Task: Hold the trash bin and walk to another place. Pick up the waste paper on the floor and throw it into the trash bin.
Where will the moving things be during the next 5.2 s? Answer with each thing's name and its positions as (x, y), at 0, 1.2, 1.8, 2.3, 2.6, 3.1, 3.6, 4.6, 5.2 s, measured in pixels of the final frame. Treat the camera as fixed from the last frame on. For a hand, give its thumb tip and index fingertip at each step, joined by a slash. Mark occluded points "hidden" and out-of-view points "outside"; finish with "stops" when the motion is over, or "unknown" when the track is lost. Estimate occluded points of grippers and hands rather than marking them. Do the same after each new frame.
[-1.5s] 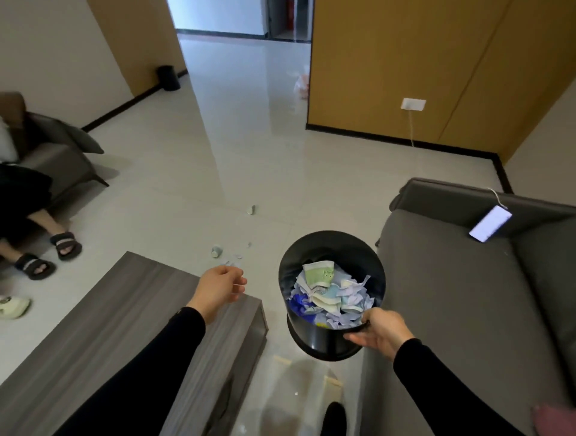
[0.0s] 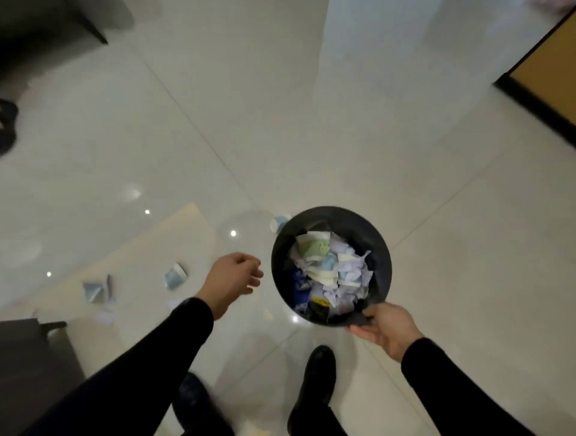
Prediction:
crushed blue and white paper cup: (94, 290) (94, 290) (94, 290) (108, 290) (117, 290) (132, 292) (148, 293) (111, 338) hidden
crushed blue and white paper cup: (176, 276) (176, 276) (179, 266) (182, 257) (196, 239) (233, 244) (265, 249) (206, 295) (243, 300)
crushed blue and white paper cup: (279, 224) (279, 224) (279, 224) (279, 224) (279, 224) (279, 224) (259, 223) (185, 284) (224, 279)
long white paper scrap: (109, 288) (109, 288) (109, 288) (109, 288) (109, 288) (158, 274) hidden hidden hidden
small white paper scrap: (105, 317) (105, 317) (105, 317) (105, 317) (105, 317) (105, 317) (112, 315) (124, 311) hidden
left hand: (253, 263)/(262, 265) (127, 311)/(135, 308) (101, 289)/(69, 286) (119, 282)/(122, 273) (108, 293)/(114, 293) (156, 273)/(149, 283) (150, 279)/(158, 282) (119, 311)/(118, 323) (177, 308)/(172, 306)
right hand: (365, 321)/(358, 311) (179, 289)/(176, 278) (171, 282)/(162, 277) (183, 258)/(176, 263) (188, 244)/(192, 245) (268, 218)/(276, 216) (255, 234)/(255, 232) (174, 299)/(187, 288) (215, 295)/(223, 293)

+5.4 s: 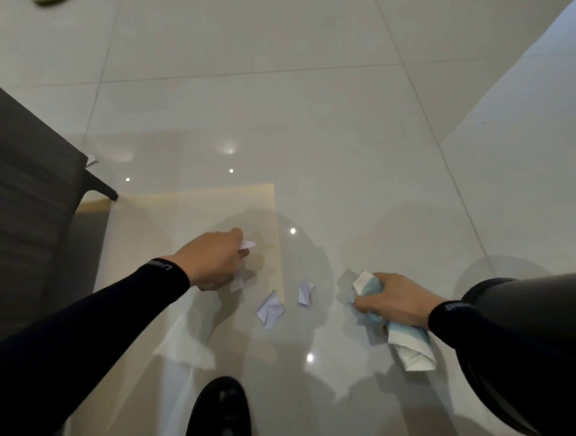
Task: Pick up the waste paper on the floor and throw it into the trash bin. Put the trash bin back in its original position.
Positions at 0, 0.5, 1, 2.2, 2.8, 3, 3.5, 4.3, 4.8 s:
black round trash bin: (522, 333) (522, 333) (522, 333) (522, 333) (536, 340) (540, 342) outside hidden hidden
crushed blue and white paper cup: (412, 348) (364, 328) (329, 324) hidden hidden hidden hidden hidden hidden
crushed blue and white paper cup: (367, 287) (334, 276) (322, 277) hidden hidden hidden hidden hidden hidden
folded white paper scrap: (270, 309) (283, 316) hidden hidden hidden hidden hidden hidden hidden
narrow white paper scrap: (306, 293) (306, 293) (301, 282) hidden hidden hidden hidden hidden hidden
left hand: (241, 252)/(235, 253) (280, 316)/(273, 310) (308, 299)/(305, 300) outside outside outside unknown
right hand: (353, 306)/(361, 302) (327, 294)/(345, 292) (303, 294)/(311, 295) outside outside outside unknown

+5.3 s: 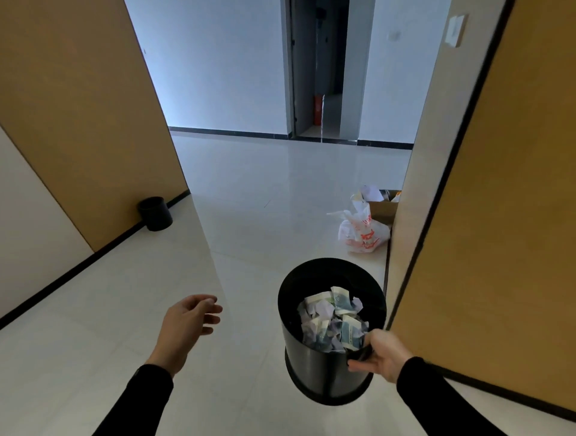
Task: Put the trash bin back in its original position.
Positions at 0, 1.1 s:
black round trash bin: (330, 330) (355, 225)
left hand: (209, 301)/(218, 301) (320, 188)/(323, 190)
right hand: (363, 346)/(355, 339) (359, 241)/(360, 237)

